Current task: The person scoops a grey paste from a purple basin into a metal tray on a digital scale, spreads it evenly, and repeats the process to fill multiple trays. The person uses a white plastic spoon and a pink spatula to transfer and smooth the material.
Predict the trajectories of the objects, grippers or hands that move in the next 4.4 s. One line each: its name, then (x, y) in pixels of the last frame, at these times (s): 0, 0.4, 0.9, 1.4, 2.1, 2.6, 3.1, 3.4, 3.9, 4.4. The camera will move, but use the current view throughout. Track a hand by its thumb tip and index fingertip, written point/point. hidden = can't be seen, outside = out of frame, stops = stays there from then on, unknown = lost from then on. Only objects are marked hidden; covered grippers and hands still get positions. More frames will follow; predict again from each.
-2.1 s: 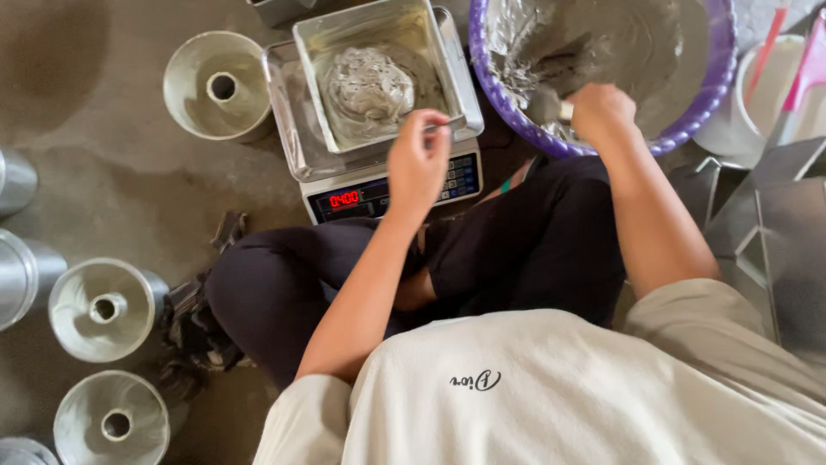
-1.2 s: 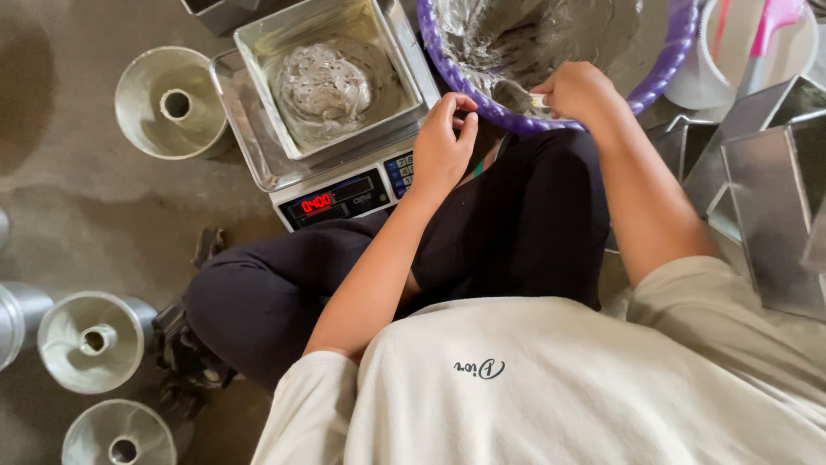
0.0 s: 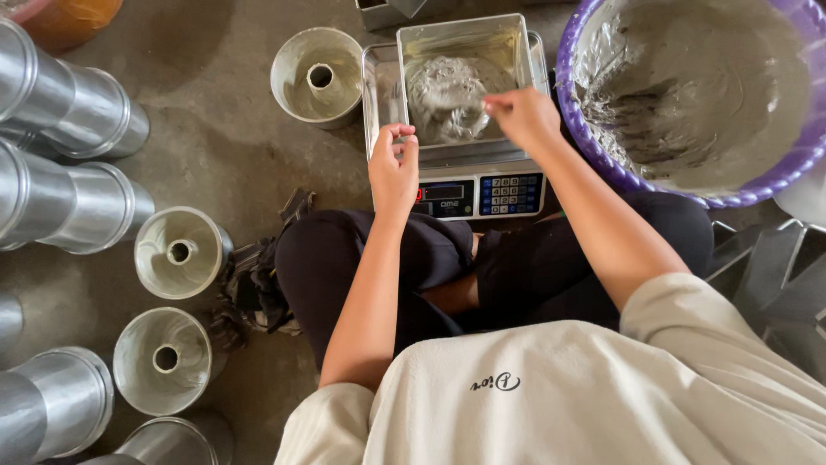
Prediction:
white plastic spoon: (472, 101) (472, 115) (500, 64) (465, 66) (473, 129) (479, 58) (504, 95) (505, 66) (518, 56) (534, 78)
left hand: (413, 138)/(409, 130) (404, 135)/(402, 127) (405, 136)/(405, 130) (407, 135)/(405, 128) (411, 141)/(409, 134) (411, 138)/(408, 129) (435, 138)/(432, 131) (439, 142)/(435, 134) (436, 138)/(433, 130) (432, 136)/(432, 130)
right hand: (488, 109)/(483, 107) (489, 116)/(477, 104) (516, 64)/(515, 60) (476, 75)/(474, 59) (487, 130)/(479, 121) (488, 66)/(485, 55) (522, 101)/(512, 90) (517, 74)/(513, 65) (529, 64)/(525, 53) (552, 83)/(545, 72)

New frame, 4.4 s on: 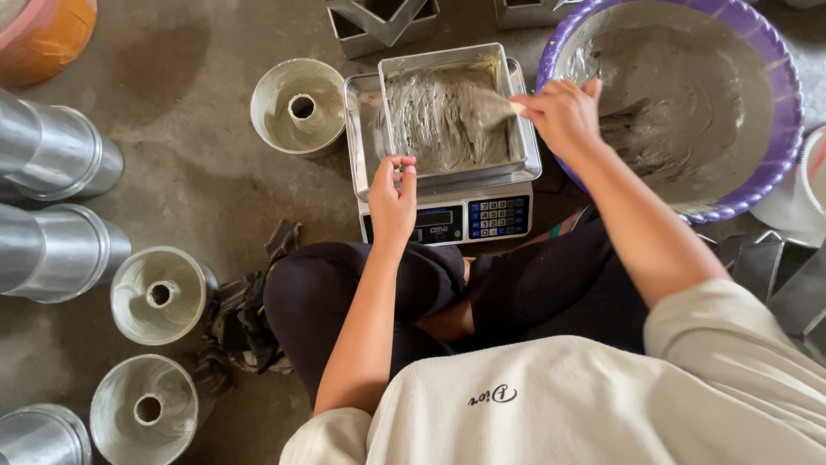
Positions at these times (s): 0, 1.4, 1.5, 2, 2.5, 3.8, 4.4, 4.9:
white plastic spoon: (506, 108) (506, 113) (509, 130) (521, 137) (519, 131) (506, 76) (639, 55) (628, 155)
left hand: (410, 168)/(410, 162) (417, 166)/(417, 159) (419, 165)/(420, 158) (420, 165)/(421, 159) (404, 166)/(405, 160) (384, 167)/(382, 160) (404, 164)/(401, 157) (541, 170)/(538, 165)
right hand: (523, 113)/(516, 103) (522, 116)/(522, 115) (527, 135)/(528, 129) (535, 123)/(554, 122) (529, 119)/(548, 115) (523, 105)/(530, 82) (645, 65)/(651, 52) (649, 166)/(652, 164)

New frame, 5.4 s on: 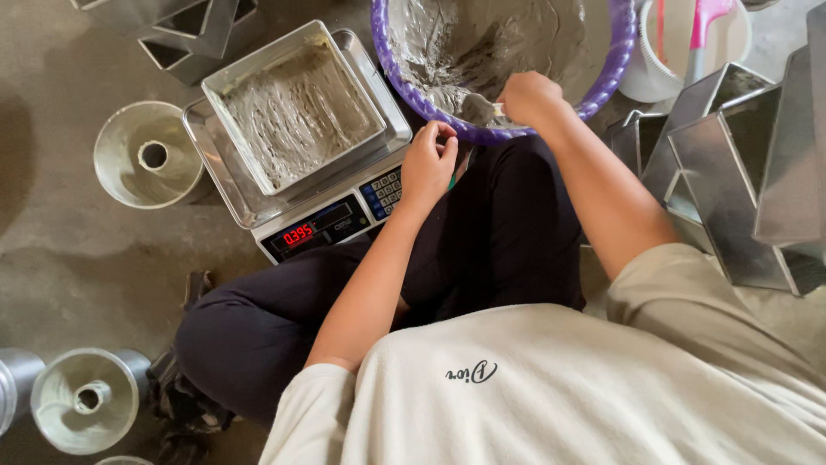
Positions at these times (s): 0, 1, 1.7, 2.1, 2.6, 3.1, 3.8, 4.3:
white plastic spoon: (490, 110) (325, 79) (280, 91) (282, 81) (273, 16) outside outside (341, 88)
square metal tray: (294, 108) (294, 108) (294, 108) (294, 108) (291, 106) outside outside hidden
left hand: (455, 139)/(451, 137) (288, 171)/(285, 167) (239, 196)/(234, 192) (252, 178)/(238, 172) (259, 161)/(255, 167) outside outside (334, 155)/(328, 147)
right hand: (509, 108)/(497, 104) (359, 110)/(348, 90) (313, 112)/(302, 115) (320, 103)/(312, 107) (321, 55)/(306, 56) outside outside (369, 116)/(350, 115)

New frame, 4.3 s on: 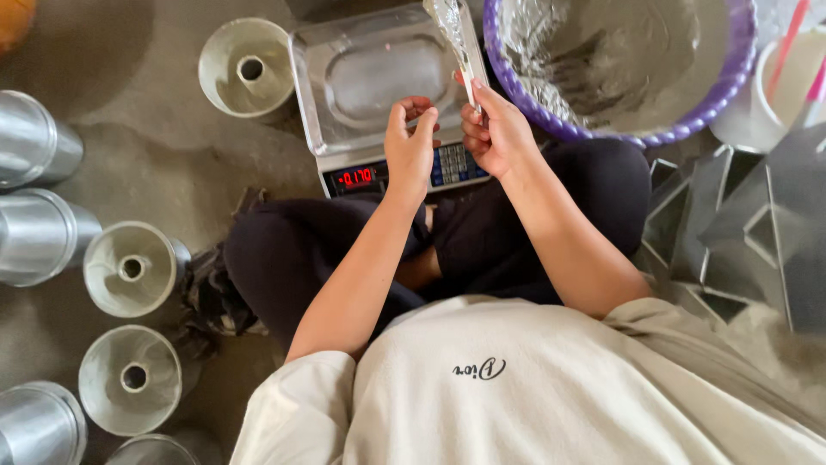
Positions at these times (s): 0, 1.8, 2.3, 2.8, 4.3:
white plastic spoon: (460, 49) hidden (562, 77) (483, 89) (517, 40)
square metal tray: hidden hidden (429, 166) (407, 204) (379, 76)
right hand: (477, 82)/(459, 78) (657, 125)/(644, 129) (574, 84)/(557, 77) (492, 132)/(478, 121) (518, 57)/(509, 39)

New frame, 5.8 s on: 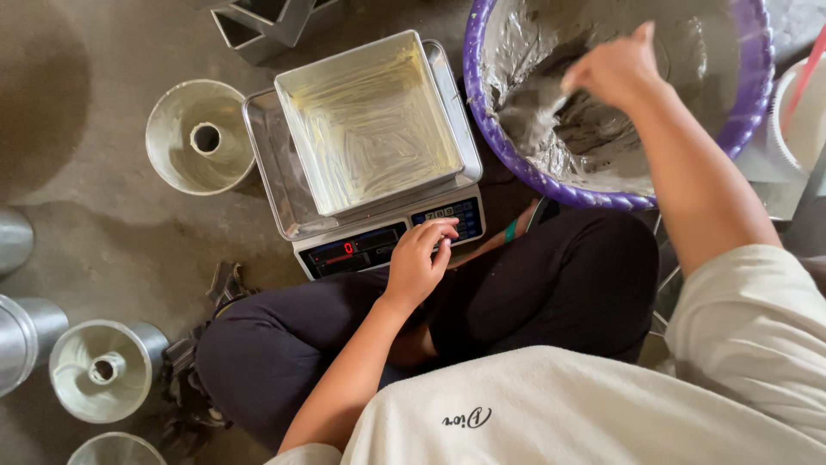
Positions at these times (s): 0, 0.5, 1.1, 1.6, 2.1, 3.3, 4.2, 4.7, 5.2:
white plastic spoon: (552, 106) (598, 93) (573, 125) (581, 54) (563, 122) (383, 126) (559, 141) (572, 18) (393, 136)
left hand: (448, 239)/(450, 236) (446, 245)/(449, 242) (436, 240)/(439, 237) (431, 238)/(436, 235) (436, 240)/(441, 237) (424, 256)/(424, 244) (437, 249)/(438, 240) (433, 247)/(434, 237) (425, 263)/(427, 252)
right hand: (590, 71)/(579, 72) (622, 102)/(616, 101) (600, 133)/(600, 130) (598, 85)/(590, 69) (587, 131)/(586, 123) (415, 143)/(409, 126) (578, 146)/(575, 143) (573, 46)/(570, 23) (424, 151)/(418, 133)

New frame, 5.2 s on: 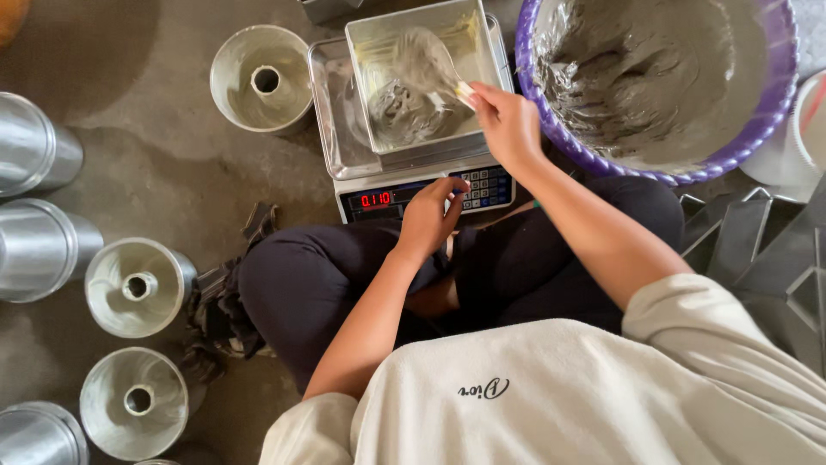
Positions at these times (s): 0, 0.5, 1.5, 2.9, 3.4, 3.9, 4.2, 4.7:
white plastic spoon: (447, 80) (615, 126) (588, 105) (611, 9) (444, 52) (607, 136) (669, 119) (572, 100)
left hand: (461, 199)/(464, 189) (465, 194)/(468, 186) (465, 182)/(469, 178) (482, 167)/(485, 157) (444, 158)/(442, 150) (555, 154)/(556, 147) (588, 156)/(590, 149) (570, 147)/(571, 140)
right hand: (473, 96)/(469, 81) (641, 118)/(634, 111) (640, 80)/(624, 81) (611, 49)/(615, 18) (465, 85)/(462, 70) (646, 136)/(634, 130) (697, 132)/(685, 130) (590, 114)/(582, 111)

